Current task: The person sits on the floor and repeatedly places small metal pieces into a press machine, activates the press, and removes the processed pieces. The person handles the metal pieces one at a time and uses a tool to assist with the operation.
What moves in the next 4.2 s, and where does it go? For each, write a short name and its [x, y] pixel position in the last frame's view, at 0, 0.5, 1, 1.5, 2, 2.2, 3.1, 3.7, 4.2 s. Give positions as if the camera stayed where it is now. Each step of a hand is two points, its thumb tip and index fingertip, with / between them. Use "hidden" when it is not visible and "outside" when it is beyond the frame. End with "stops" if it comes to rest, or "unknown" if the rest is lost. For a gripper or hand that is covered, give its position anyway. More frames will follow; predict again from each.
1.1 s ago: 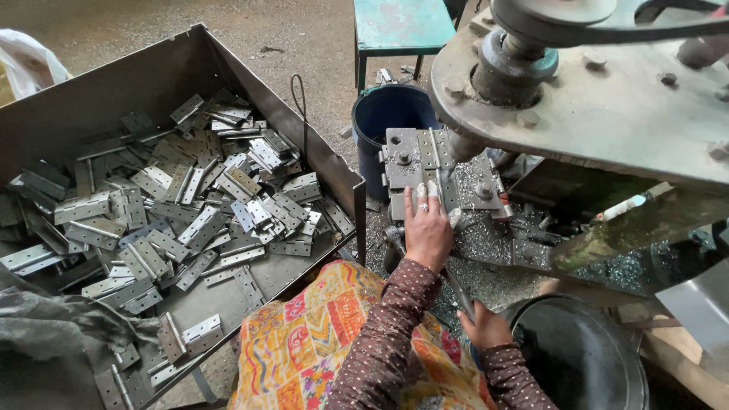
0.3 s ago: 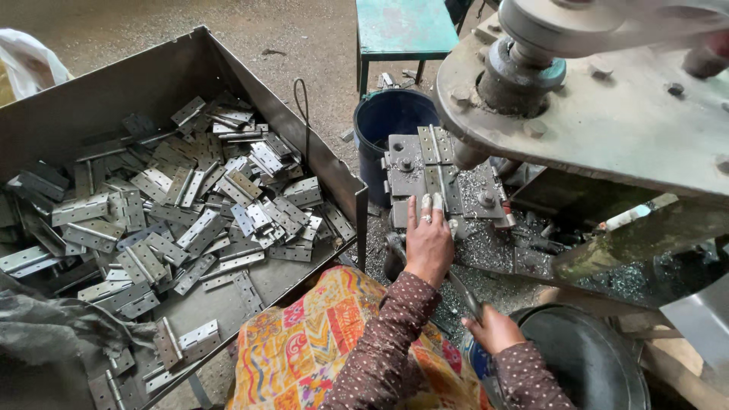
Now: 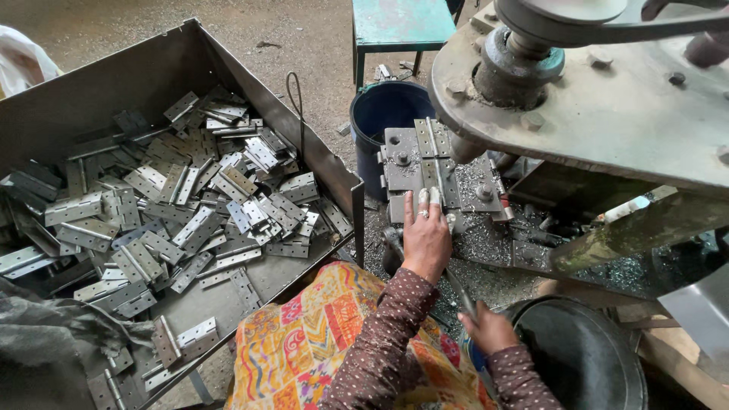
steel hinge with holes: [437, 180] [435, 169] [433, 161] [433, 165] [448, 226] [445, 204] [437, 189] [438, 187] [438, 179]
metal lever handle: [461, 295] [461, 290] [463, 286] [463, 275] [470, 280] [470, 283] [467, 278] [462, 286] [459, 292]
left hand: [441, 224]/[435, 205] [435, 206]/[429, 196] [433, 197]/[429, 192] [439, 203]/[430, 205] [448, 236]/[446, 229] [453, 223]/[449, 222] [441, 215]/[432, 192] [440, 218]/[433, 204] [438, 214]/[433, 203]
right hand: [460, 314]/[477, 312] [460, 309]/[478, 306] [462, 311]/[482, 303] [474, 289]/[485, 285] [480, 277]/[490, 270] [480, 277]/[489, 272] [480, 281]/[486, 277] [455, 310]/[475, 297] [457, 314]/[474, 307]

